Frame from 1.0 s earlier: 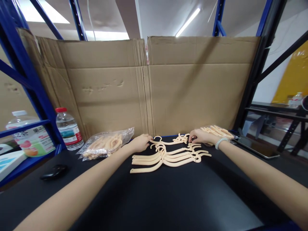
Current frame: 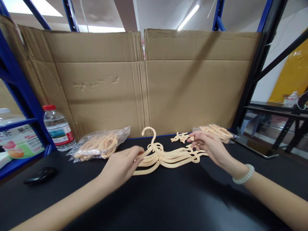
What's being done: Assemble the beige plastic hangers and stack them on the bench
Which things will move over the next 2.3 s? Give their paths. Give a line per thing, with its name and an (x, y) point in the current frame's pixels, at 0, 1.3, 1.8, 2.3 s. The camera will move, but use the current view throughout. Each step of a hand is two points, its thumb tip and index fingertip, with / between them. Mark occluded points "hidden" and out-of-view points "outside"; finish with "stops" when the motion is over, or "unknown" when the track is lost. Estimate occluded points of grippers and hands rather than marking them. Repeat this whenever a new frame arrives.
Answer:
beige plastic hanger: (152, 146) (149, 163) (148, 158) (153, 165)
beige hanger end piece: (192, 139) (187, 150) (192, 149) (199, 150)
left hand: (142, 156)/(142, 155) (140, 172)/(143, 168) (141, 172)/(142, 167) (141, 177)/(144, 174)
right hand: (193, 133)/(190, 136) (183, 160)/(186, 161) (183, 158)/(189, 158) (200, 150)/(201, 152)

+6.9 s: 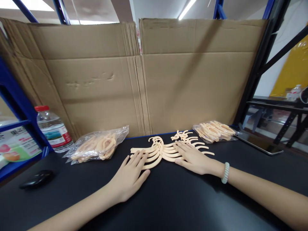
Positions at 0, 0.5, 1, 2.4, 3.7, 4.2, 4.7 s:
beige plastic hanger: (161, 156) (161, 158) (161, 159) (161, 159) (164, 157) (175, 150) (176, 152)
beige hanger end piece: hidden hidden (188, 133) (192, 128) (126, 165) (123, 154) (129, 154)
left hand: (149, 171)/(148, 155) (145, 171)/(152, 162) (152, 190)/(160, 191) (151, 189)/(159, 189) (144, 169)/(139, 164) (136, 159)/(134, 160) (139, 162)/(137, 166)
right hand: (174, 161)/(173, 145) (179, 150)/(175, 140) (190, 134)/(187, 134) (190, 127)/(190, 129) (172, 162)/(175, 163) (177, 151)/(175, 153) (177, 152)/(176, 158)

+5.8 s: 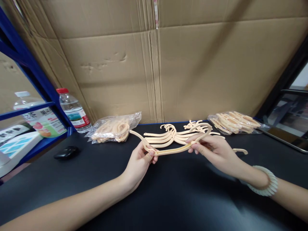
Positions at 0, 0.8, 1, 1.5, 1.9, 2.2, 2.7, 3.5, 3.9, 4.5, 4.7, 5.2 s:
beige plastic hanger: (193, 144) (189, 145) (184, 154) (184, 157) (182, 153) (181, 153) (180, 151) stops
beige hanger end piece: (239, 151) (245, 158) (239, 156) (243, 156) (238, 154) (236, 153) (236, 152) (232, 154) stops
beige hanger end piece: (144, 142) (140, 167) (132, 175) (135, 163) (134, 160) (134, 157) (135, 154) stops
beige hanger end piece: hidden hidden hidden hidden hidden hidden hidden (200, 123) (199, 122) (205, 117) (201, 118) (157, 156)
left hand: (160, 150)/(151, 152) (183, 207)/(192, 196) (181, 207)/(186, 176) (179, 197)/(181, 169) (176, 191)/(177, 164) (175, 190)/(175, 162) (176, 191)/(174, 162) (175, 190)/(178, 164) (174, 190)/(183, 170) (174, 191)/(184, 172) (176, 185)/(183, 169) (171, 159)/(169, 166)
right hand: (193, 144)/(190, 151) (188, 143)/(187, 138) (184, 152)/(182, 135) (188, 159)/(180, 149) (185, 156)/(182, 154) (185, 158)/(184, 156) (183, 154)/(177, 142) (204, 124)/(199, 124) (204, 127)/(196, 124) (208, 117)/(204, 118) (206, 117)/(208, 115) (181, 154)/(180, 152)

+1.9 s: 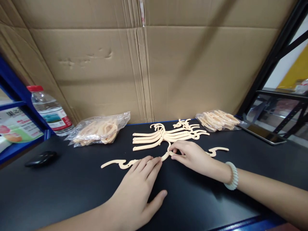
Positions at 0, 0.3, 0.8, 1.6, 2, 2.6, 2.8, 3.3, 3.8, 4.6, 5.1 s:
beige plastic hanger: (163, 139) (163, 139) (163, 138) (159, 136) (159, 136) (159, 136) (159, 136) (159, 136) (161, 136) (170, 127) (176, 131)
beige hanger end piece: (216, 150) (215, 149) (214, 148) (209, 151) stops
beige hanger end piece: hidden hidden hidden (187, 122) (187, 122) (192, 116) (188, 118) (143, 157) (136, 158) (114, 140) (117, 140)
left hand: (162, 191)/(165, 163) (162, 190)/(163, 161) (163, 191)/(162, 162) (161, 190)/(165, 163) (161, 190)/(170, 169) (161, 191)/(170, 171) (162, 185)/(169, 168) (156, 159)/(156, 167) (152, 162)/(147, 165) (132, 145)/(131, 146) (132, 147)/(129, 148)
right hand: (173, 155)/(170, 153) (173, 157)/(172, 155) (170, 153)/(166, 142) (191, 124)/(186, 123) (192, 126)/(184, 124) (194, 116)/(191, 117) (192, 116)/(194, 114) (167, 154)/(167, 151) (178, 140)/(176, 138) (183, 133)/(181, 130) (184, 134)/(179, 133)

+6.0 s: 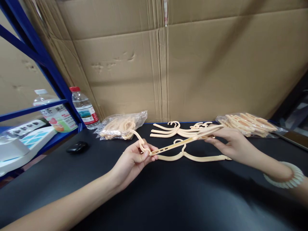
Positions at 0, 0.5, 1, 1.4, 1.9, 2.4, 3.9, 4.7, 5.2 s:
beige plastic hanger: (197, 137) (194, 140) (183, 131) (186, 124) (183, 149) (186, 156) (186, 150) stops
beige hanger end piece: (141, 141) (139, 142) (133, 142) (135, 142) (134, 164) (139, 155) (144, 147) (141, 148) (141, 148)
left hand: (155, 152)/(149, 151) (153, 155)/(145, 152) (151, 149)/(143, 150) (153, 147)/(151, 150) (168, 194)/(180, 184) (168, 193)/(179, 184) (168, 189)/(174, 160) (168, 183)/(175, 158) (167, 187)/(182, 175)
right hand: (206, 137)/(196, 137) (205, 141)/(195, 141) (204, 141)/(197, 140) (204, 138)/(200, 137) (206, 158)/(206, 164) (210, 163)/(208, 165) (209, 153)/(206, 154) (223, 127)/(218, 128) (216, 129)/(211, 129)

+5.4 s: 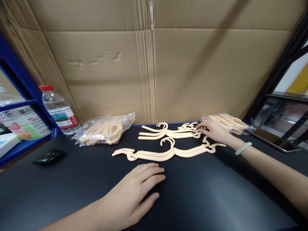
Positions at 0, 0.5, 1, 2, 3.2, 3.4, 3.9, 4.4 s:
beige plastic hanger: (166, 134) (166, 134) (166, 134) (166, 134) (190, 135) (189, 137) (185, 145) (180, 148)
beige hanger end piece: hidden (189, 124) (190, 119) (149, 158) (130, 146) (133, 148) (135, 151) (132, 152)
left hand: (155, 194)/(169, 181) (154, 196)/(168, 181) (158, 191)/(167, 178) (157, 174)/(154, 166) (142, 152)/(141, 154) (144, 155)/(142, 156) (146, 163)/(142, 163) (140, 173)/(136, 166)
right hand: (200, 128)/(196, 129) (193, 125)/(188, 124) (196, 119)/(196, 120) (179, 137)/(179, 138) (196, 141)/(195, 143) (196, 141)/(195, 145) (195, 144)/(192, 146) (194, 148)/(189, 149)

